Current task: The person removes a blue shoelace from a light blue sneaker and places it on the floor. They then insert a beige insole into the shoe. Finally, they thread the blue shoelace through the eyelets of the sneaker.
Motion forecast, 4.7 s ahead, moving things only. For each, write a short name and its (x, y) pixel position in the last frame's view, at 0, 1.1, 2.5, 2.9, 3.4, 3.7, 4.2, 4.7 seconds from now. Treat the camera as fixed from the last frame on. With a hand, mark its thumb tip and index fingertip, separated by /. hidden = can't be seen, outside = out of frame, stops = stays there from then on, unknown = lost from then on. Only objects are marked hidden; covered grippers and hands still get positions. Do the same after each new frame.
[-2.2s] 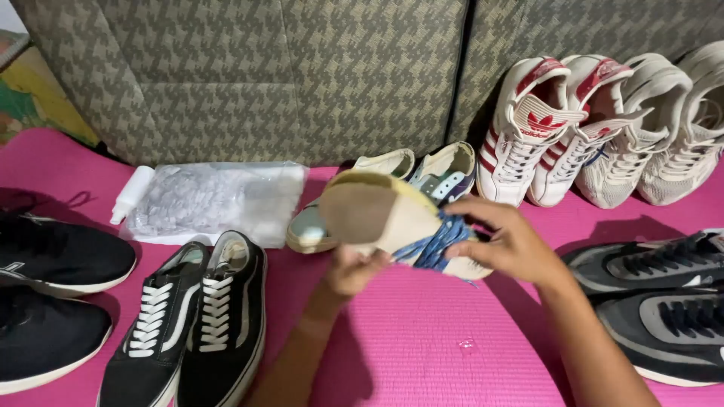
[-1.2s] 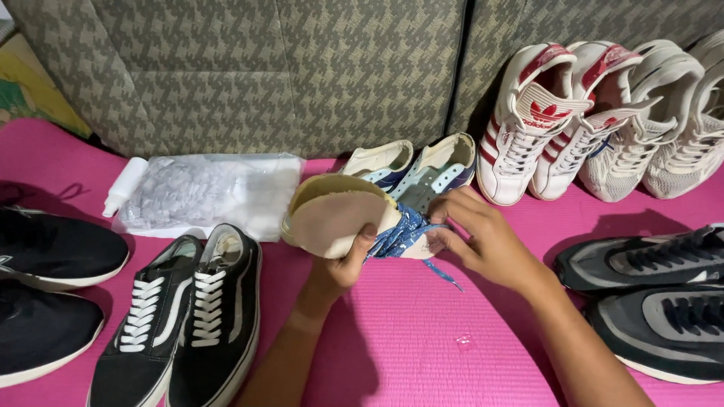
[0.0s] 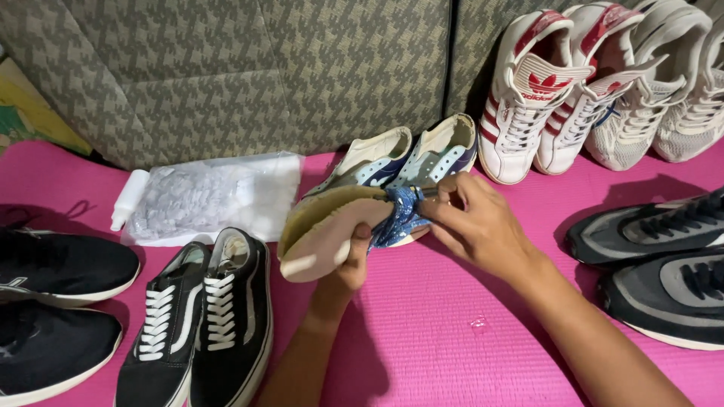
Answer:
beige insole: (343, 234) (341, 220) (333, 190) (342, 187) (341, 207) (381, 218) (400, 235) (361, 210)
beige insole with yellow and grey underside: (337, 201) (331, 184) (311, 153) (320, 147) (325, 170) (370, 178) (381, 188) (344, 172)
blue speckled shoelace: (399, 215) (382, 209) (372, 187) (380, 184) (374, 202) (407, 228) (419, 240) (414, 222)
left hand: (373, 223)/(359, 199) (354, 219)/(326, 192) (326, 196)/(327, 187) (335, 193)/(342, 188) (326, 213)/(331, 201) (357, 221)/(363, 207) (361, 232)/(367, 221) (346, 206)/(344, 203)
right hand: (426, 221)/(424, 208) (424, 235)/(407, 214) (422, 235)/(411, 227) (412, 251)/(404, 245) (423, 252)/(411, 228) (423, 275)/(417, 244) (443, 263)/(422, 189) (520, 238)/(507, 234)

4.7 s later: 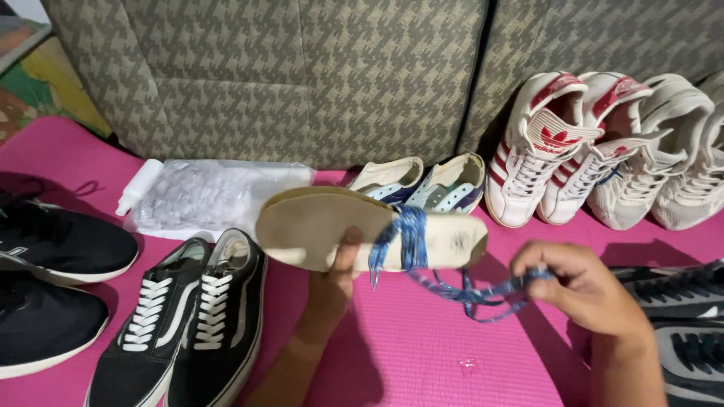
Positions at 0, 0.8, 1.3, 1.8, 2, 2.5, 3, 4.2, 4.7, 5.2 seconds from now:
beige insole: (371, 235) (396, 278) (370, 233) (405, 272) (402, 278) (368, 230) (397, 270) (391, 246) (386, 233) (441, 316)
beige insole with yellow and grey underside: (360, 197) (405, 238) (370, 202) (406, 232) (408, 238) (368, 201) (406, 237) (396, 218) (388, 227) (442, 322)
blue speckled shoelace: (421, 254) (420, 293) (427, 266) (426, 284) (428, 297) (447, 285) (436, 284) (506, 304) (500, 345) (500, 345)
left hand: (357, 230)/(355, 225) (377, 248)/(379, 244) (350, 245)/(355, 227) (376, 271)/(379, 250) (374, 259)/(384, 250) (332, 230)/(347, 218) (374, 280)/(376, 250) (353, 248)/(368, 242) (349, 221)/(370, 238) (275, 235)/(321, 213)
right hand: (523, 285)/(510, 279) (458, 290)/(425, 272) (500, 296)/(496, 299) (460, 301)/(448, 234) (465, 287)/(450, 283) (489, 318)/(485, 321) (481, 272)/(465, 270) (548, 289)/(538, 304) (505, 267)/(458, 211) (523, 295)/(492, 266)

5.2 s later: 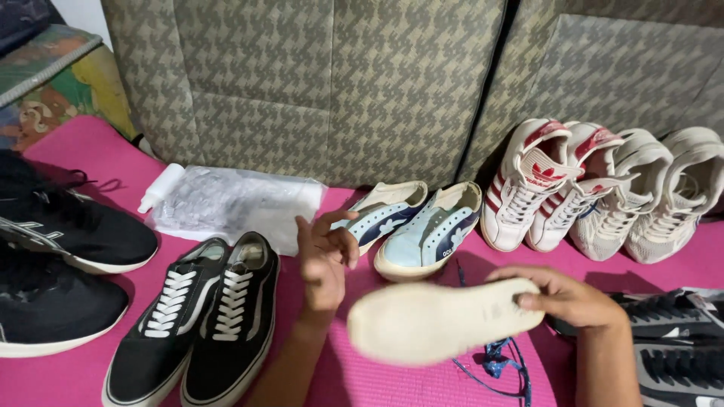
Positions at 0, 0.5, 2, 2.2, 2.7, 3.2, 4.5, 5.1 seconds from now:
beige insole: (443, 321) (430, 355) (431, 353) (428, 353) (425, 350) (421, 349) (436, 152) (404, 302)
beige insole with yellow and grey underside: (443, 327) (432, 363) (437, 362) (434, 361) (428, 357) (420, 372) (421, 347) (421, 347)
left hand: (304, 233)/(348, 216) (375, 231)/(382, 215) (372, 209)/(379, 206) (364, 209)/(369, 208) (351, 215)/(350, 218) (361, 226)/(349, 221) (370, 224)/(355, 220) (370, 224)/(355, 222)
right hand: (518, 304)/(491, 278) (477, 332)/(462, 312) (485, 344)/(464, 311) (487, 345)/(464, 310) (480, 350)/(450, 297) (471, 364)/(436, 323) (472, 164)/(442, 133) (452, 334)/(430, 296)

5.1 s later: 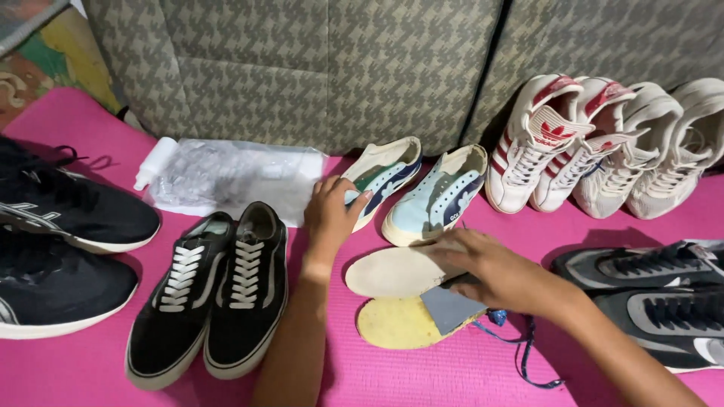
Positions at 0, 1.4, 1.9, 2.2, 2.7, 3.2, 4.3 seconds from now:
beige insole: (409, 270) (418, 270) (418, 270) (419, 273) (426, 278) stops
beige insole with yellow and grey underside: (428, 317) (568, 213) (444, 343) (458, 341) (458, 341) (451, 344) (411, 142)
right hand: (458, 298)/(435, 263) (573, 273)/(594, 182) (499, 342)/(441, 288) (485, 272)/(466, 234) (503, 292)/(470, 257) (508, 351)/(468, 305) (427, 135)/(413, 125)

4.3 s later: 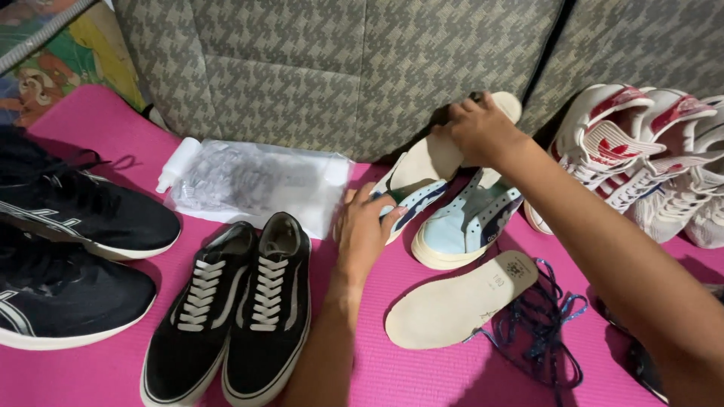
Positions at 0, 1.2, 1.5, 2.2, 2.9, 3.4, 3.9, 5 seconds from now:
beige insole with yellow and grey underside: (443, 150) (429, 168) (430, 168) (426, 181) (419, 177) (401, 174) (410, 167) (437, 156)
light blue and navy sneaker: (407, 199) (405, 198) (408, 198) (414, 201) (410, 207) (391, 206) (397, 203) (392, 212)
left hand: (403, 208)/(393, 208) (406, 211)/(395, 208) (409, 212)/(398, 209) (408, 217)/(398, 216) (388, 227)/(382, 217) (393, 223)/(382, 203) (395, 219)/(385, 205) (385, 200)/(355, 153)
right hand: (462, 144)/(447, 132) (447, 180)/(410, 179) (435, 175)/(423, 180) (417, 170)/(409, 168) (423, 167)/(409, 161) (394, 173)/(386, 171) (422, 129)/(424, 120) (392, 194)/(384, 172)

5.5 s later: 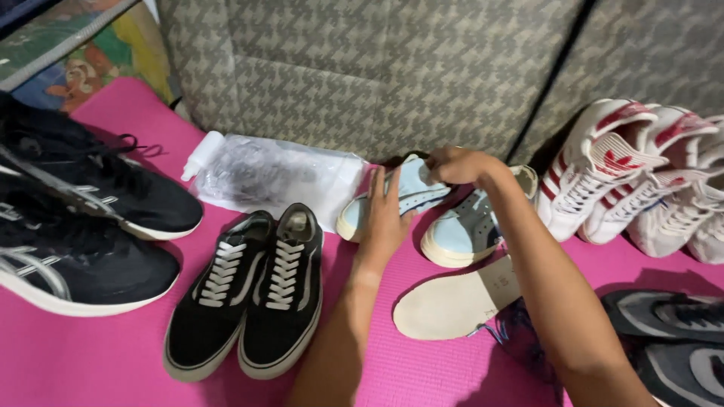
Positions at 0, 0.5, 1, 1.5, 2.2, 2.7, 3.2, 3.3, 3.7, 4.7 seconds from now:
blue speckled shoelace: (515, 333) (515, 333) (515, 333) (599, 329) (696, 255) (605, 176) (639, 242) (636, 249) (608, 167) (598, 204)
light blue and navy sneaker: (402, 194) (408, 191) (434, 194) (532, 185) stops
left hand: (416, 212)/(399, 169) (403, 227)/(388, 184) (398, 226)/(388, 185) (512, 302)/(520, 306) (602, 219)/(588, 220) (353, 92)/(354, 67) (633, 221)/(618, 236) (633, 230)/(613, 246) (497, 131)/(488, 145) (547, 196)/(547, 201)
right hand: (424, 184)/(426, 169) (431, 167)/(427, 159) (553, 268)/(540, 248) (517, 362)/(519, 343) (693, 264)/(670, 273) outside/(704, 226) (635, 215)/(623, 235) (626, 223)/(626, 246) (663, 216)/(649, 235) (603, 216)/(597, 237)

